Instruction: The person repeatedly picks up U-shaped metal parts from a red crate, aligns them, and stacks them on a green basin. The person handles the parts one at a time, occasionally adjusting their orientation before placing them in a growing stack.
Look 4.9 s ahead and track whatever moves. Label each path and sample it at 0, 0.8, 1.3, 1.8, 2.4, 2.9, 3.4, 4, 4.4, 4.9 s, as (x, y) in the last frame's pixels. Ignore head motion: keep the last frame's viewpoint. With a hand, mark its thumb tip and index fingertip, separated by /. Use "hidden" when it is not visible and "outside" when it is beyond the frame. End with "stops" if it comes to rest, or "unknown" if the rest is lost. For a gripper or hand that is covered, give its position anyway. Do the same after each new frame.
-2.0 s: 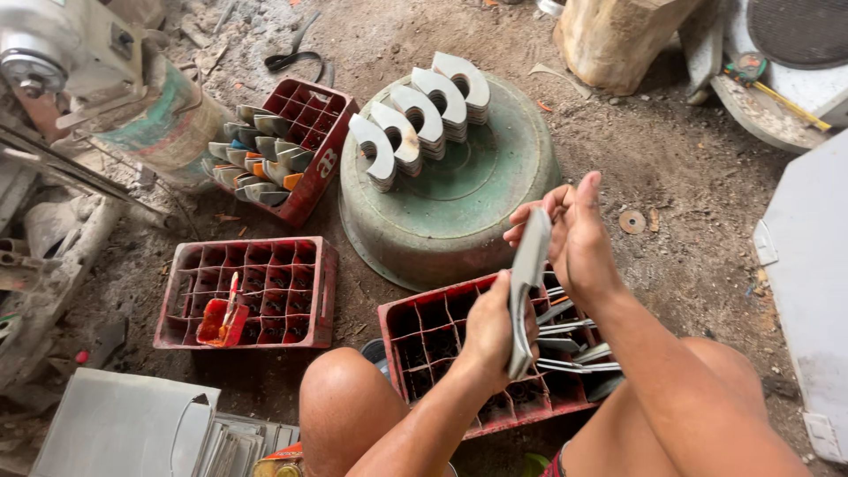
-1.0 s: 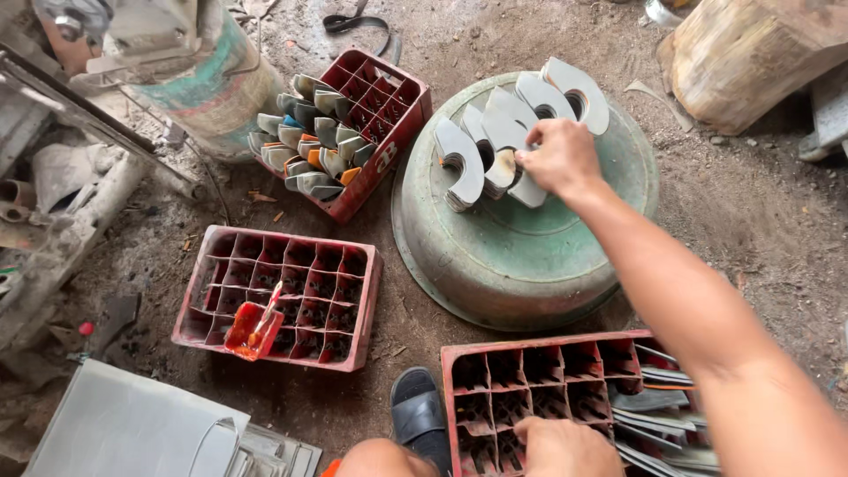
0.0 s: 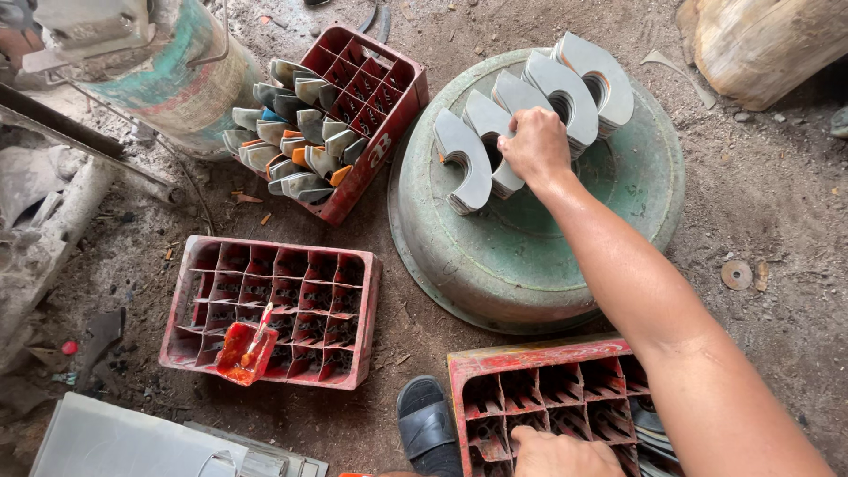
bunch of grey U-shaped metal plates: (493, 133) (498, 128) (514, 136) stops
left hand: (598, 458)/(576, 463) (598, 464)/(577, 468) (547, 348)/(519, 335) (487, 202)/(451, 185) (478, 198)/(448, 186) (490, 242)/(434, 217) (640, 452)/(637, 436) outside outside outside
right hand: (503, 141)/(514, 129) (503, 139)/(519, 124) (595, 183)/(609, 177) (812, 455)/(820, 434) (825, 452)/(823, 431) outside/(834, 458) outside/(810, 475) outside outside outside

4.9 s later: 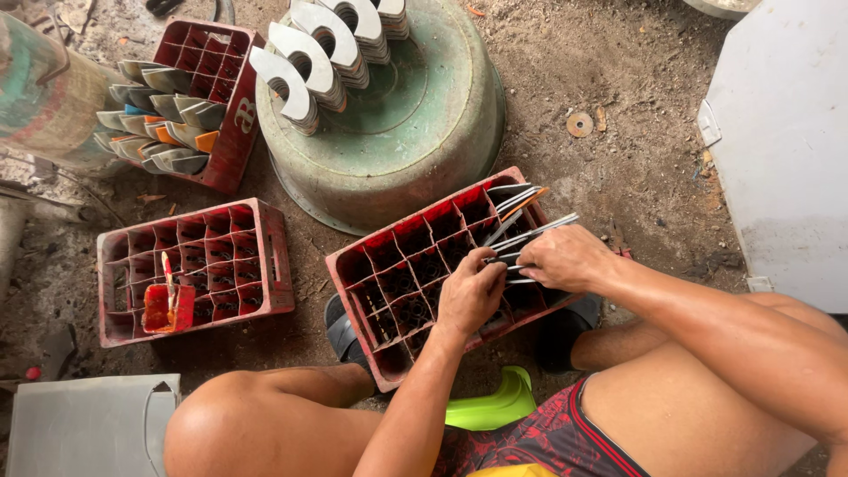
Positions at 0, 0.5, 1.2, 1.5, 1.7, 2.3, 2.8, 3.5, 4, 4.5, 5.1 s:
pair of grey U-shaped metal plates: (510, 269) (520, 213) (576, 175) (525, 212) (528, 213) (522, 225) (507, 209) (483, 197) (470, 191) (490, 213) (419, 183)
left hand: (503, 275)/(503, 265) (521, 240)/(498, 199) (405, 195)/(416, 180) (522, 223)/(523, 202) (532, 228)/(534, 210) (527, 230)/(541, 216) (519, 213)/(543, 203) (488, 204)/(503, 191) (454, 189)/(487, 208) (481, 211)/(498, 243) (412, 181)/(449, 203)
right hand: (524, 273)/(523, 264) (548, 216)/(541, 176) (603, 151)/(606, 82) (557, 193)/(536, 127) (553, 195)/(526, 140) (525, 186)/(505, 150) (505, 199)/(500, 94) (488, 158)/(463, 103) (480, 120)/(459, 112) (500, 67)/(488, 137) (478, 167)/(484, 173)

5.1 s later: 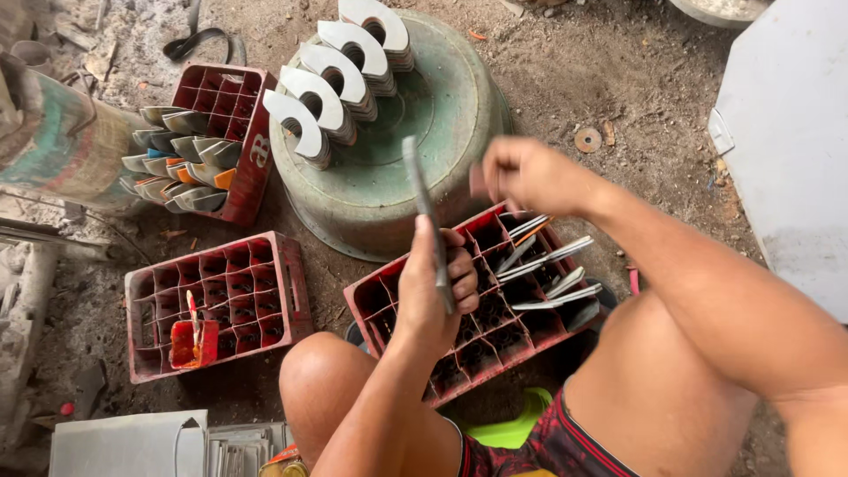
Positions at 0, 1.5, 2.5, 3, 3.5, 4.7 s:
pair of grey U-shaped metal plates: (428, 223) (434, 218) (455, 221) (481, 233) (483, 235) (494, 241)
left hand: (421, 221)/(458, 240) (442, 221)/(457, 213) (466, 228)/(483, 226) (478, 234)/(487, 231) (484, 238)/(488, 232) (502, 255)/(515, 247)
right hand: (485, 204)/(491, 209) (577, 191)/(549, 187) (526, 140)/(534, 128) (496, 196)/(476, 170) (490, 199)/(468, 176) (495, 239)/(472, 151)

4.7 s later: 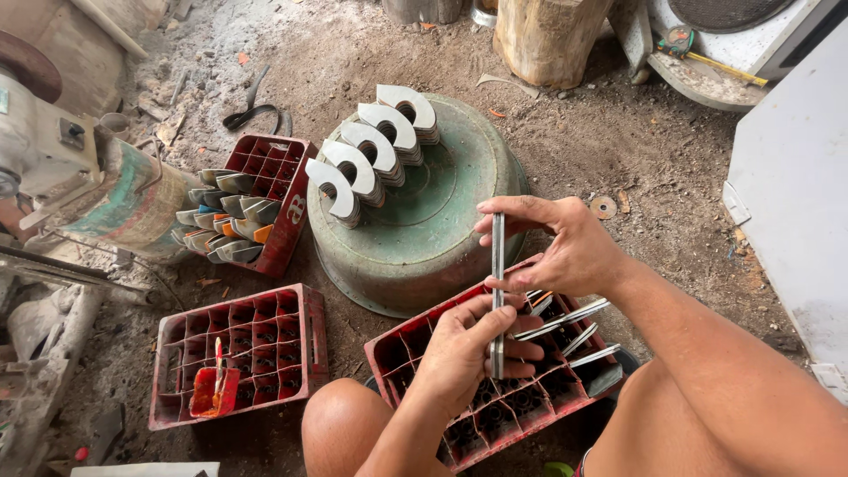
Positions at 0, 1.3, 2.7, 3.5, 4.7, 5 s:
pair of grey U-shaped metal plates: (498, 291) (526, 296) (503, 272) (421, 268) (322, 192) (324, 181)
left hand: (506, 305)/(519, 298) (502, 286)/(533, 323) (453, 262)/(512, 299) (400, 271)/(445, 279) (469, 363)/(432, 345) (467, 361)/(441, 353)
right hand: (499, 290)/(478, 210) (538, 171)/(527, 246) (557, 156)/(505, 221) (453, 246)/(471, 247) (343, 207)/(363, 198) (346, 187)/(359, 177)

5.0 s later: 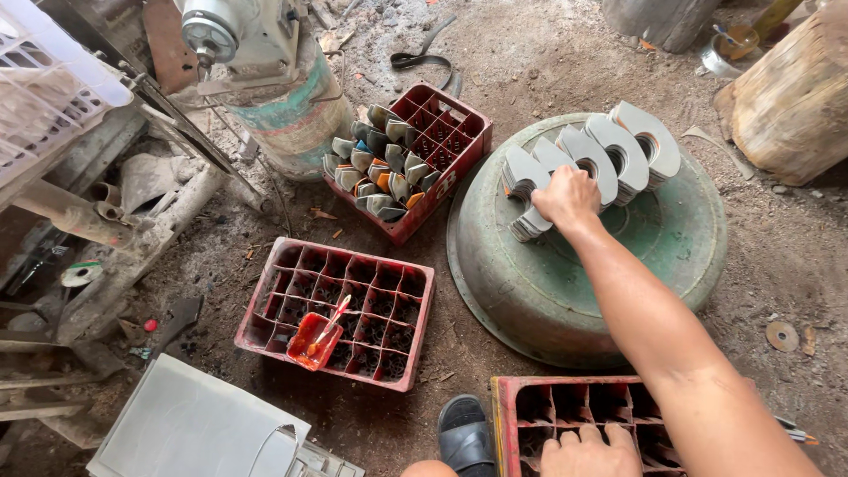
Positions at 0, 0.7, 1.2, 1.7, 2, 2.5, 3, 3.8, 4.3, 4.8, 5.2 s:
pair of grey U-shaped metal plates: (529, 182) (527, 179) (531, 179) (549, 187) stops
dark grey U-shaped metal plate: hidden hidden hidden hidden hidden (735, 394) (752, 365) (750, 304) (828, 335) (789, 361) (800, 375)
light grey U-shaped metal plate: hidden hidden hidden hidden hidden (756, 419) (756, 419) (766, 401) (784, 401) (752, 384) (754, 391)
left hand: (637, 468)/(601, 438) (621, 449)/(612, 440) (628, 454)/(606, 440) outside/(658, 464) outside/(666, 472) (699, 384)/(705, 373) (734, 372)/(733, 365) (733, 314)/(741, 295) (833, 353)/(794, 318) (790, 388)/(755, 347) (802, 402)/(762, 360)
right hand: (542, 196)/(559, 190) (535, 194)/(554, 190) (531, 190)/(560, 185) (709, 213)/(730, 216) outside (779, 409)/(771, 398) (761, 411)/(755, 390) (781, 387)/(774, 392) (806, 385)/(803, 392) (774, 376)/(767, 379) (757, 381)/(755, 383)

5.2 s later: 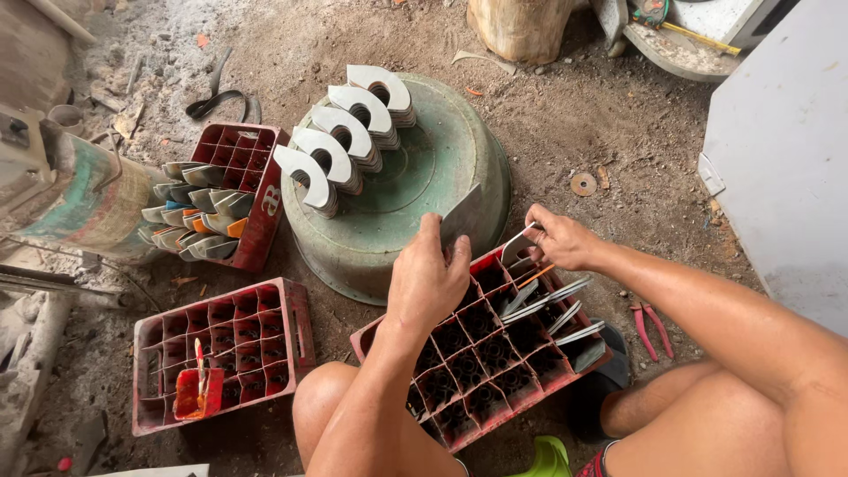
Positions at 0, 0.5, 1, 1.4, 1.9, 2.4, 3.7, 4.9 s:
dark grey U-shaped metal plate: (461, 220) (511, 202) (529, 207) (481, 141) (425, 180) (449, 209) (501, 238) (504, 243)
light grey U-shaped metal plate: (518, 242) (523, 242) (537, 223) (522, 182) (507, 200) (471, 216) (507, 240) (510, 246)
left hand: (463, 239)/(439, 223) (509, 258)/(498, 209) (519, 233)/(515, 206) (505, 188)/(475, 154) (449, 211)/(432, 198) (475, 227)/(464, 215) (502, 240)/(514, 229) (508, 254)/(519, 250)
right hand: (527, 233)/(531, 235) (530, 234)/(537, 234) (576, 250)/(557, 258) (576, 234)/(545, 220) (524, 171)/(511, 160) (488, 187)/(493, 174) (508, 185)/(491, 159) (508, 191)/(487, 159)

